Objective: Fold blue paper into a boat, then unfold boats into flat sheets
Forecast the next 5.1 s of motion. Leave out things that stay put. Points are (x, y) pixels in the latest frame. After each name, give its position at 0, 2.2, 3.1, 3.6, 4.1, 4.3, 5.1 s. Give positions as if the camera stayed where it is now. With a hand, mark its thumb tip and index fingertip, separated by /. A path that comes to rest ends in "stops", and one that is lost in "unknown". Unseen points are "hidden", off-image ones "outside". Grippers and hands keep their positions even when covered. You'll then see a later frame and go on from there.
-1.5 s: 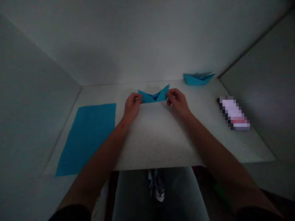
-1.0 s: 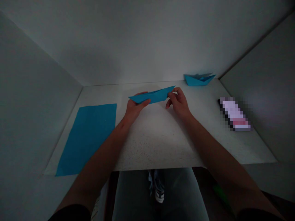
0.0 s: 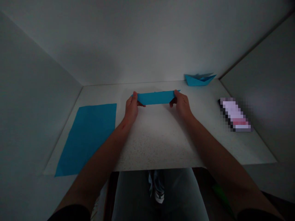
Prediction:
blue paper boat: (156, 98) (204, 92) (205, 96) stops
blue paper sheet: (88, 136) (88, 136) (126, 140) (160, 117) (184, 92) (164, 86) (155, 95)
left hand: (135, 90)/(140, 99) (197, 84)/(188, 83) (121, 167)/(125, 144) (151, 127)/(149, 128) (167, 56)/(156, 63) (168, 44)/(156, 45) (140, 97)/(141, 94)

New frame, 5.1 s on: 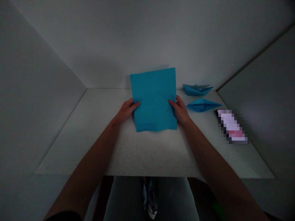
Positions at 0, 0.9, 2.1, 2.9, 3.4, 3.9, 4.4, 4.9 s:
blue paper sheet: (154, 101) (150, 110) (152, 113) (151, 117) (149, 122) (152, 115) (151, 118) (153, 120)
left hand: (141, 102)/(142, 100) (140, 103)/(137, 97) (146, 112)/(145, 103) (151, 110)/(148, 101) (154, 113)/(153, 104) (145, 105)/(145, 104) (144, 110)/(146, 108) (150, 122)/(151, 112)
right hand: (169, 99)/(167, 95) (165, 104)/(168, 95) (160, 110)/(160, 102) (161, 105)/(154, 107) (154, 115)/(152, 104) (160, 107)/(163, 94) (161, 105)/(155, 106) (156, 115)/(153, 113)

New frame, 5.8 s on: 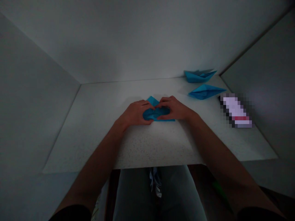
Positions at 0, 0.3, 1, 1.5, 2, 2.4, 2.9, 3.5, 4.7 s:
blue paper sheet: (154, 111) (154, 111) (154, 110) (155, 109) (156, 102) (157, 100) (157, 104) (157, 103) (154, 112)
left hand: (151, 120)/(155, 111) (152, 117)/(154, 110) (149, 109)/(151, 105) (152, 110)/(150, 100) (148, 105)/(147, 98) (144, 104)/(148, 103) (149, 112)/(153, 109) (146, 109)/(146, 107) (155, 131)/(158, 103)
right hand: (157, 119)/(155, 110) (159, 119)/(155, 109) (163, 104)/(161, 103) (163, 102)/(166, 102) (167, 97)/(164, 93) (169, 99)/(164, 98) (161, 108)/(160, 105) (162, 106)/(160, 103) (159, 111)/(162, 95)

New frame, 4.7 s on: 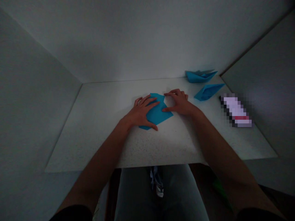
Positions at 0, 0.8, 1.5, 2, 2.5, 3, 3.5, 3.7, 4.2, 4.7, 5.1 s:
blue paper sheet: (156, 112) (155, 115) (158, 111) (156, 109) (156, 110) (157, 106) (158, 108) (157, 108) (157, 107) (159, 104) (155, 97)
left hand: (157, 130)/(160, 103) (156, 133)/(161, 106) (149, 118)/(146, 98) (145, 111)/(140, 102) (146, 110)/(143, 105) (141, 103)/(143, 102) (147, 109)/(147, 106) (146, 108)/(143, 102) (145, 107)/(140, 104) (144, 108)/(150, 102) (143, 96)/(142, 97)
right hand: (161, 110)/(164, 95) (159, 110)/(156, 100) (165, 102)/(161, 98) (164, 109)/(164, 98) (166, 105)/(167, 100) (172, 99)/(169, 98) (168, 104)/(167, 103) (167, 102)/(165, 98) (167, 102)/(168, 98) (169, 98)/(166, 98) (167, 103)/(164, 100)

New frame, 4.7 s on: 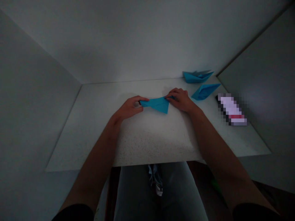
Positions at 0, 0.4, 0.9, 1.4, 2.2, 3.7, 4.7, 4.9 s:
blue paper sheet: (157, 104) (153, 97) (153, 96) (153, 97) (154, 95) (157, 99) (154, 106) (154, 107)
left hand: (142, 107)/(148, 102) (141, 96)/(141, 97) (142, 105)/(141, 101) (142, 105)/(142, 101) (143, 103)/(144, 101) (143, 106)/(147, 96) (144, 107)/(146, 105) (146, 109)/(147, 107)
right hand: (167, 98)/(164, 98) (164, 102)/(162, 100) (166, 100)/(164, 96) (165, 98)/(165, 98) (167, 95)/(166, 93) (161, 98)/(164, 86) (161, 109)/(159, 104) (162, 111)/(161, 107)

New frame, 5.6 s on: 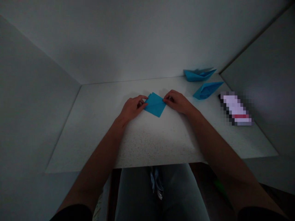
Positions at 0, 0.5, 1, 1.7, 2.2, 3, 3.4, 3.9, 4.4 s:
blue paper sheet: (155, 104) (155, 105) (155, 105) (154, 95) (154, 97) (154, 104) (154, 104) (153, 102) (152, 100)
left hand: (146, 104)/(148, 99) (143, 105)/(151, 100) (148, 108)/(153, 104) (150, 103)/(147, 91) (148, 99)/(145, 93) (157, 111)/(154, 96) (157, 111)/(156, 97) (147, 103)/(153, 94) (149, 103)/(146, 96)
right hand: (163, 100)/(165, 101) (162, 100)/(163, 98) (161, 102)/(164, 99) (163, 95)/(163, 89) (161, 99)/(160, 93) (155, 108)/(153, 95) (154, 107)/(152, 95) (160, 102)/(155, 95) (158, 100)/(158, 94)

